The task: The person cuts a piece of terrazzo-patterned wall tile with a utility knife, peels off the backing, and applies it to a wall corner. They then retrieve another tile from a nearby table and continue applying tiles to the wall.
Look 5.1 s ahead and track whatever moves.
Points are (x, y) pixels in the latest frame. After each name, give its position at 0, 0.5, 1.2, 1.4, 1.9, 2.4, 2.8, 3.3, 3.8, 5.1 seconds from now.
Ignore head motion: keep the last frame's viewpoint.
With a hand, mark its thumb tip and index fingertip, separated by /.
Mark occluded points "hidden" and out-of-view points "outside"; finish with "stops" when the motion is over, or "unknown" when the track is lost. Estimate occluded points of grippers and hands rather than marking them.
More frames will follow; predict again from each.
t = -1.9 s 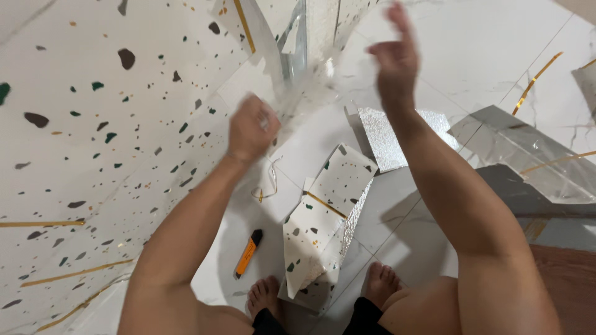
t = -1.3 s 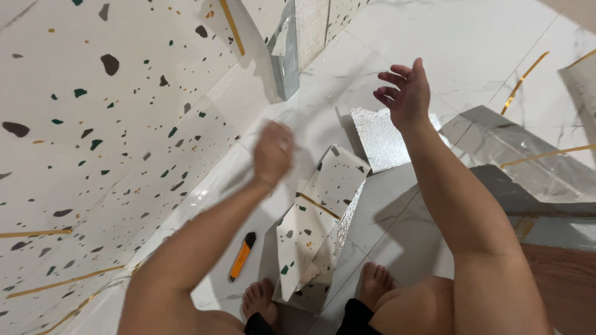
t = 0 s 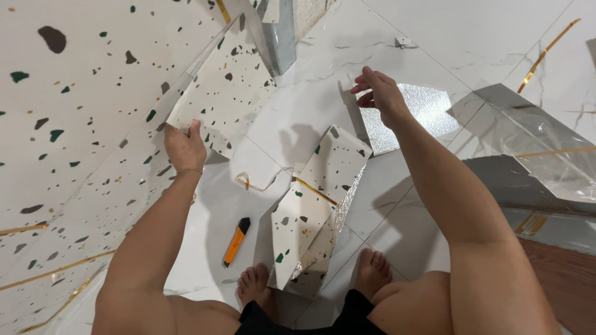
terrazzo tile piece with torn edge: (223, 88) (238, 82) (239, 76) (242, 75) (248, 70) (252, 81) (242, 68) (248, 90) (289, 76) (517, 219)
left hand: (199, 122)/(184, 119) (213, 108)/(199, 111) (208, 101)/(207, 115) (211, 106)/(209, 114) (214, 109)/(209, 107) (213, 111)/(203, 106) (213, 102)/(206, 110) (212, 109)/(205, 103) (244, 89)/(241, 92) (375, 96)/(376, 90)
right hand: (367, 68)/(358, 82) (361, 79)/(353, 93) (352, 89)/(347, 103) (349, 90)/(345, 105) (344, 98)/(342, 110) (319, 115)/(323, 114) (325, 115)/(328, 115) (332, 115)/(337, 111) (345, 84)/(349, 69) outside

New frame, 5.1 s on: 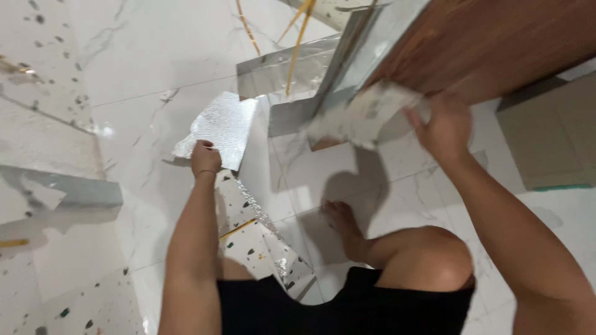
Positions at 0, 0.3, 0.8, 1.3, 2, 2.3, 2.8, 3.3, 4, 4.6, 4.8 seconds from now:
terrazzo tile piece with torn edge: (368, 116) (386, 102) (399, 119) stops
foil-backed terrazzo tile piece with gold trim: (222, 130) (222, 130) (222, 130) (206, 152) (170, 135) (167, 183) (144, 205) (85, 276) (83, 260) (103, 167) (1, 114)
left hand: (212, 151)/(209, 146) (216, 160)/(214, 157) (208, 155)/(212, 150) (165, 221)/(149, 213) (162, 232)/(153, 232) (147, 232)/(151, 220) (78, 274)/(99, 254) (81, 300)/(73, 306) (77, 308)/(35, 310) (76, 302)/(43, 302) (76, 312)/(43, 312)
right hand: (403, 113)/(423, 104) (412, 88)/(443, 75) (413, 124)/(423, 110) (223, 187)/(216, 177) (181, 140)/(176, 132) (209, 155)/(206, 142) (196, 190)/(201, 177) (162, 213)/(160, 198) (113, 214)/(111, 209) (96, 135)/(92, 135) (18, 90)/(19, 89)

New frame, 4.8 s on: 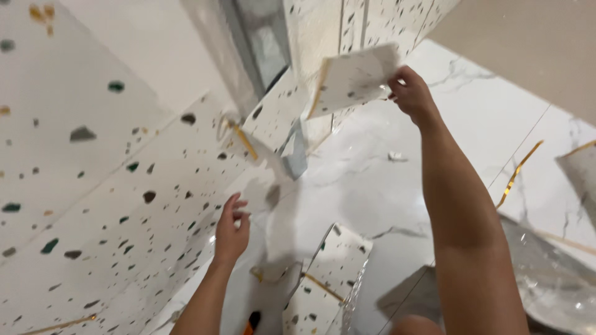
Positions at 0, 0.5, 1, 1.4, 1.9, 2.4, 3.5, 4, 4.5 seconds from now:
foil-backed terrazzo tile piece with gold trim: (354, 79) (314, 57) (354, 64) (331, 96) (408, 143) outside outside outside outside
left hand: (247, 215)/(239, 193) (225, 223)/(213, 198) (216, 217)/(199, 191) (255, 227)/(235, 198) (319, 191)/(312, 166) outside outside outside (443, 271)/(430, 267)
right hand: (390, 82)/(390, 81) (347, 40)/(348, 35) (386, 67)/(387, 67) (366, 88)/(374, 88) (429, 217)/(431, 210) outside unknown

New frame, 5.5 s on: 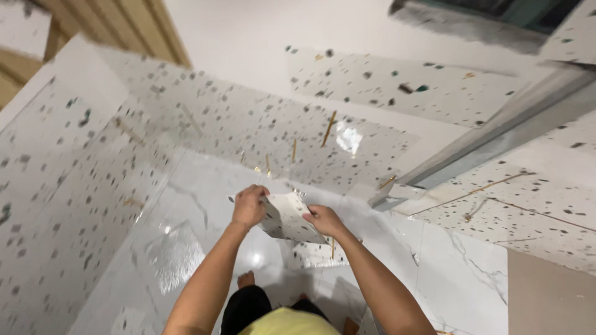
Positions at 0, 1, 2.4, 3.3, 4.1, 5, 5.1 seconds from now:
rectangular terrazzo tile sheet: (289, 217) (214, 203) (185, 173) outside outside hidden hidden
left hand: (260, 203)/(267, 194) (179, 213)/(170, 206) (151, 197)/(150, 192) (112, 102)/(66, 73) (110, 123)/(82, 109) (87, 222)/(73, 213) (58, 236)/(45, 227)
right hand: (305, 216)/(309, 215) (264, 187)/(261, 183) (272, 172)/(280, 156) outside outside (69, 209)/(65, 220) (40, 228)/(33, 243)

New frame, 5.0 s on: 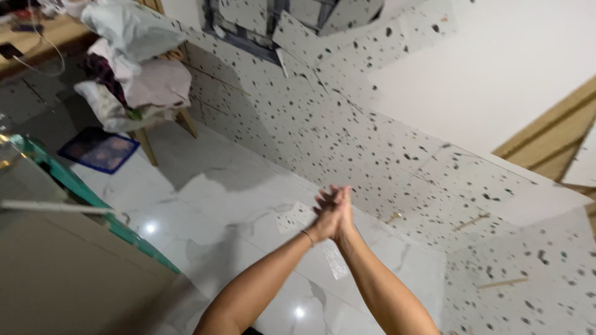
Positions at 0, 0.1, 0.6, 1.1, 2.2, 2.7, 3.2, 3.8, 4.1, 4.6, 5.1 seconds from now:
rectangular terrazzo tile sheet: (244, 14) (244, 14) (244, 14) (244, 14) (463, 199) outside outside outside outside hidden hidden
left hand: (343, 205)/(339, 188) (324, 194)/(322, 179) (282, 157)/(259, 141) (277, 172)/(256, 151) (390, 158)/(389, 137) (402, 272)/(410, 252) outside outside outside outside outside
right hand: (348, 190)/(331, 186) (333, 187)/(314, 183) (374, 134)/(367, 128) (409, 132)/(414, 127) (475, 223)/(475, 237) outside outside outside outside outside outside

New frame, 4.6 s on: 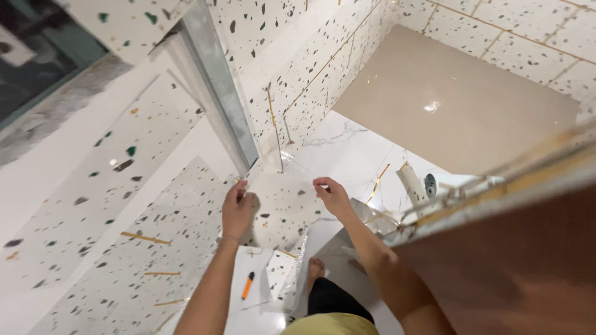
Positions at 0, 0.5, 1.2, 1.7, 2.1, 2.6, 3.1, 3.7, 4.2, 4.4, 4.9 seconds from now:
rectangular terrazzo tile sheet: (282, 209) (293, 139) (297, 170) (282, 218) (261, 255) (240, 235) (282, 204) (320, 220) (259, 229) (239, 227) (275, 236)
left hand: (250, 195)/(246, 183) (256, 148)/(259, 149) (240, 178)/(249, 177) (182, 270)/(169, 260) (151, 327)/(146, 313) (189, 281)/(190, 273) (249, 204)/(242, 190) (267, 194)/(258, 183) (242, 202)/(237, 189) (237, 201)/(235, 191) (231, 213)/(230, 205)
right hand: (317, 188)/(315, 184) (343, 163)/(346, 153) (347, 170)/(347, 169) (350, 186)/(351, 184) (335, 214)/(333, 206) (329, 207)/(322, 198) (349, 219)/(347, 208) (376, 231)/(381, 217) (372, 235)/(386, 221) (352, 229)/(362, 215) (330, 233)/(332, 223)

